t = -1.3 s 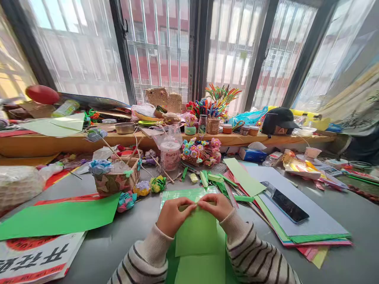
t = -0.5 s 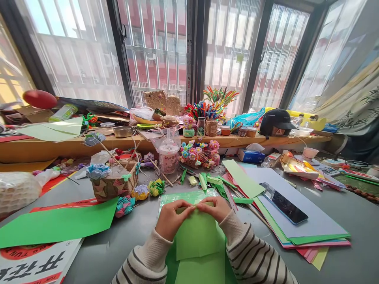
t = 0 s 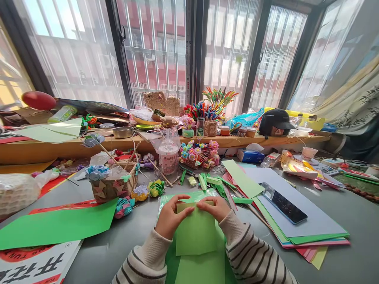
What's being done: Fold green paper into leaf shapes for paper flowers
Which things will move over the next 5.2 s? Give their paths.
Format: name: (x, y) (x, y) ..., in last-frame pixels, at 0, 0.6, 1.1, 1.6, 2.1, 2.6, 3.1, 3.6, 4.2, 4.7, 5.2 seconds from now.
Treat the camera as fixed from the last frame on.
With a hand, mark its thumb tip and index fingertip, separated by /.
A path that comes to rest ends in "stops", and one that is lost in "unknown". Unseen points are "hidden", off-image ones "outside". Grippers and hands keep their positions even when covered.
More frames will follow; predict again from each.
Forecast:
light green paper piece: (197, 230) (197, 232) (198, 229) (197, 225) (198, 226) (197, 227) (197, 224) (198, 224) (196, 220) stops
left hand: (194, 207)/(190, 199) (195, 208)/(186, 196) (195, 208)/(185, 195) (195, 208)/(184, 194) (194, 206)/(182, 198) (195, 207)/(181, 200) (194, 207)/(183, 197) (195, 207)/(184, 197) (195, 206)/(182, 197) stops

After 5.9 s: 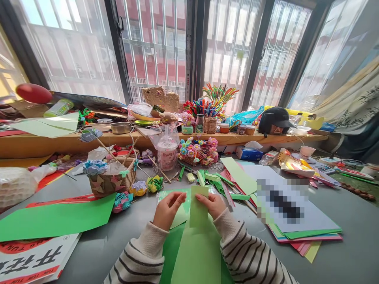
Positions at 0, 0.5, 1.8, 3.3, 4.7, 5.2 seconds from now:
light green paper piece: (199, 207) (198, 210) (189, 197) (192, 201) (197, 219) (196, 217)
left hand: (185, 195)/(185, 195) (194, 204)/(191, 210) (183, 196)/(181, 193) (189, 199)/(185, 194) (194, 207)/(190, 215) (192, 205)/(189, 212)

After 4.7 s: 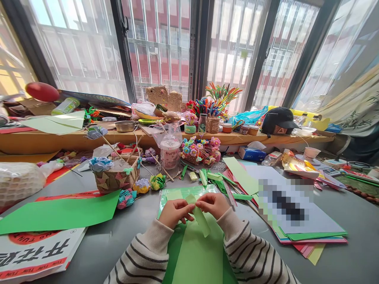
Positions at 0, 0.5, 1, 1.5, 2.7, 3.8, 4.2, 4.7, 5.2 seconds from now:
light green paper piece: (200, 217) (198, 215) (197, 209) (194, 203) (196, 196) (194, 197) (194, 201) (197, 194) (193, 194)
left hand: (197, 206)/(192, 213) (195, 204)/(191, 210) (193, 201)/(189, 209) (190, 197)/(188, 205) (188, 199)/(191, 202) (186, 199)/(189, 196) (189, 201)/(194, 202) (184, 198)/(187, 199) (184, 198)/(187, 199)
right hand: (195, 204)/(197, 205) (195, 205)/(199, 209) (194, 207)/(199, 211) (195, 204)/(198, 207) (205, 194)/(205, 198) (200, 195)/(200, 200) (196, 199)/(196, 202) (208, 189)/(207, 192) (200, 194)/(200, 199)

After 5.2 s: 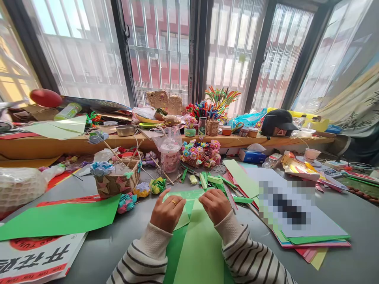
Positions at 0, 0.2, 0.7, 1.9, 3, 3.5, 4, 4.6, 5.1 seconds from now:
light green paper piece: (193, 197) (193, 196) (193, 197) (190, 202) (194, 201) (186, 197) (187, 199) (185, 199) (188, 197)
left hand: (184, 202)/(188, 203) (179, 200)/(182, 199) (190, 201)/(192, 201) (191, 203)/(189, 206) (189, 203)/(186, 205) (185, 200)/(184, 200) (186, 200)/(184, 200) (192, 205)/(191, 206) (178, 194)/(176, 194)
right hand: (200, 198)/(200, 202) (204, 196)/(202, 201) (197, 200)/(196, 202) (190, 213)/(196, 218) (195, 206)/(196, 209) (196, 204)/(199, 209) (199, 198)/(201, 203) (196, 205)/(197, 208) (197, 204)/(199, 209)

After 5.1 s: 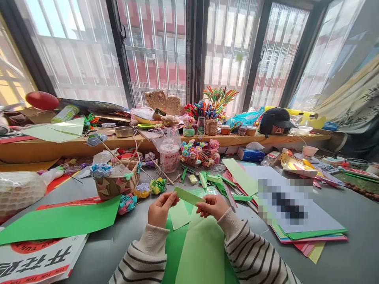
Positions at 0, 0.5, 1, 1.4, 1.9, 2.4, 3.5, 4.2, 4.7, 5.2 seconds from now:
light green paper piece: (189, 196) (189, 194) (187, 199) (191, 204) (194, 207) (194, 220) (194, 224) (194, 226) (194, 227) (191, 228)
left hand: (178, 194)/(176, 194) (182, 193)/(184, 197) (184, 195)/(186, 195) (188, 198)/(190, 194) (190, 201)/(191, 200) (193, 205)/(194, 208) (191, 202)/(193, 201) stops
right hand: (197, 203)/(199, 208) (198, 198)/(200, 202) (195, 206)/(194, 208) (195, 203)/(195, 211) (196, 201)/(198, 211) (197, 201)/(197, 201) (198, 203)/(192, 202) (196, 207)/(188, 207) (196, 208)/(188, 209) (192, 207)/(195, 211)

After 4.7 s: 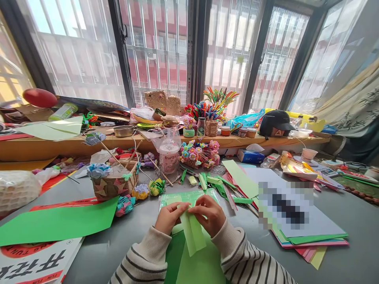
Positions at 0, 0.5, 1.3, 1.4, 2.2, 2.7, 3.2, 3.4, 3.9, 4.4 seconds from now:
light green paper piece: (193, 231) (191, 232) (191, 231) (192, 236) (190, 239) (189, 239) (186, 227) (190, 229) (194, 237) (193, 236)
left hand: (190, 205)/(190, 206) (192, 205)/(191, 206) (193, 211)/(187, 200) (194, 214)/(188, 200) (196, 215)/(189, 201) (196, 214)/(188, 201) (191, 206)/(181, 194) (194, 208)/(186, 196) (194, 208)/(186, 197) (191, 205)/(183, 196)
right hand: (195, 211)/(188, 212) (192, 210)/(194, 214) (194, 206)/(197, 212) (195, 206)/(197, 211) (193, 207)/(198, 217) (193, 208)/(199, 218) (198, 204)/(203, 214) (194, 209)/(197, 214) (195, 213)/(194, 217) (193, 210)/(196, 215)

